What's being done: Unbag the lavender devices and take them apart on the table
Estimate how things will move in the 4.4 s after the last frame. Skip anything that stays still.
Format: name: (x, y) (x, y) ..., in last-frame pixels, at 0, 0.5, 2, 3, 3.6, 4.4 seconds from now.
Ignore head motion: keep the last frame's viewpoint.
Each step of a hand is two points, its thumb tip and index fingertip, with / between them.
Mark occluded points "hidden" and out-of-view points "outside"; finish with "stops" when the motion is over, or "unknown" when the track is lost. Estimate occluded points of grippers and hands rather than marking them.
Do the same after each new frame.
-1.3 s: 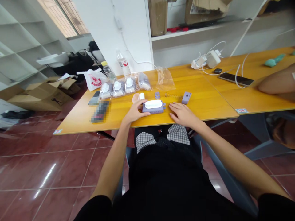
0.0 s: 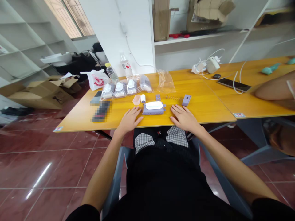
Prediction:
lavender hollow end cap: (187, 100) (186, 99) (163, 117) (166, 120) (167, 120) (177, 111)
thin metal wire spring: hidden hidden hidden (171, 108) (165, 98) (165, 99)
left hand: (142, 117)/(142, 110) (142, 118)/(142, 110) (167, 120)/(164, 113) (169, 125)/(166, 111) (170, 126)/(167, 113) (170, 124)/(165, 111)
right hand: (171, 117)/(169, 110) (182, 101)/(184, 95) (170, 114)/(167, 110) (169, 109)/(173, 107) (164, 103)/(170, 107) (180, 114)/(183, 114)

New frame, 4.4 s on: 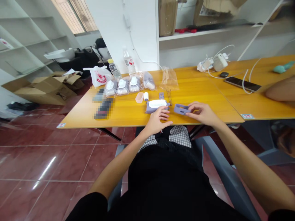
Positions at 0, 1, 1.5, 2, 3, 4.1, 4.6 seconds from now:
lavender hollow end cap: (182, 110) (174, 94) stops
left hand: (173, 124)/(169, 109) (138, 104)/(139, 104) (140, 108)/(137, 103) (141, 108)/(136, 102) (141, 108)/(136, 102) (146, 108)/(146, 101) (152, 113)/(151, 102)
right hand: (184, 113)/(187, 113) (176, 100)/(176, 96) (181, 107)/(184, 99) stops

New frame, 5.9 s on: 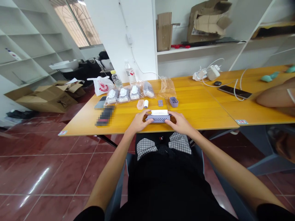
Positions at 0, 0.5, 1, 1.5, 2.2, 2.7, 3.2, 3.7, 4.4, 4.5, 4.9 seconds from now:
lavender perforated device body with white top: (159, 117) (161, 117) (164, 119) (164, 119) (165, 119) (166, 120) (164, 120) (165, 120) (165, 120) (165, 120) (163, 117)
left hand: (154, 120)/(152, 111) (156, 124)/(154, 112) (160, 126)/(159, 114) (161, 126)/(159, 114) (162, 128)/(159, 115) (163, 128)/(160, 116) (162, 129)/(158, 115) (161, 129)/(157, 115) (162, 128)/(158, 116) (162, 129)/(159, 116) (153, 113)/(155, 115)
right hand: (165, 121)/(164, 113) (169, 117)/(167, 113) (171, 120)/(168, 111) (171, 119)/(168, 112) (167, 120)/(167, 114) (168, 118)/(167, 118) (166, 117)/(166, 120) (167, 117)/(168, 119) (165, 119)/(164, 115) (164, 122)/(162, 113) (172, 124)/(165, 111)

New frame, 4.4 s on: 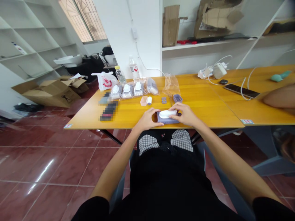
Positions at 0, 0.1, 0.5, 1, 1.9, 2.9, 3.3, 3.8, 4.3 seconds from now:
lavender perforated device body with white top: (168, 117) (168, 117) (166, 114) (165, 111) (167, 120) (165, 116) stops
left hand: (165, 124)/(161, 112) (165, 125)/(162, 112) (157, 110)/(159, 111) (154, 106)/(155, 114) (164, 123)/(160, 113) (165, 123)/(161, 112) (164, 122)/(161, 111) (164, 123)/(161, 111) (163, 122)/(157, 113)
right hand: (168, 116)/(167, 112) (167, 119)/(165, 110) (175, 121)/(168, 108) (171, 112)/(168, 104) (176, 118)/(168, 115) (168, 117)/(166, 114) (168, 115)/(168, 113) (169, 114)/(170, 117) (170, 117)/(168, 112)

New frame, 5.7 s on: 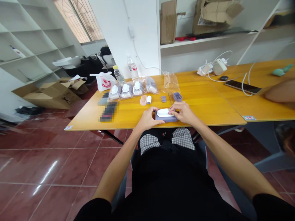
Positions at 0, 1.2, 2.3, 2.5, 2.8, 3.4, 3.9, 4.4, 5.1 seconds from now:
lavender perforated device body with white top: (165, 115) (163, 114) (166, 114) (166, 115) (166, 115) (161, 110) (163, 113) (165, 116) (161, 116)
left hand: (164, 122)/(159, 112) (162, 116)/(159, 108) (164, 115)/(164, 110) (164, 115)/(164, 110) (164, 115)/(164, 112) (162, 122)/(160, 102) (161, 124)/(163, 105) (161, 125)/(166, 109) (158, 124)/(161, 109)
right hand: (168, 112)/(169, 114) (169, 121)/(166, 109) (170, 122)/(167, 110) (169, 122)/(166, 110) (169, 122)/(166, 110) (168, 112)/(169, 107) (168, 114)/(166, 107) (171, 117)/(163, 113) (166, 114)/(160, 109)

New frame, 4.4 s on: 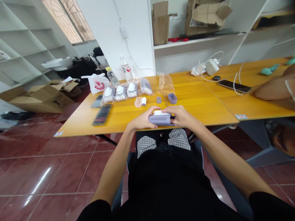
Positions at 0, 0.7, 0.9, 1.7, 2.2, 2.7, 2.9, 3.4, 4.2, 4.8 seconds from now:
left hand: (157, 128)/(161, 110) (153, 127)/(157, 111) (154, 126)/(158, 111) (156, 126)/(159, 111) (165, 126)/(162, 107) (157, 122)/(158, 116) (155, 122)/(158, 116) (155, 120)/(159, 115) (166, 118)/(168, 114) (158, 130)/(157, 108)
right hand: (166, 119)/(159, 115) (161, 116)/(155, 112) (161, 116)/(156, 112) (164, 116)/(161, 114) (171, 118)/(163, 108) (166, 128)/(161, 113) (166, 128)/(161, 113) (165, 127)/(162, 115) (163, 126)/(162, 116) (163, 129)/(154, 112)

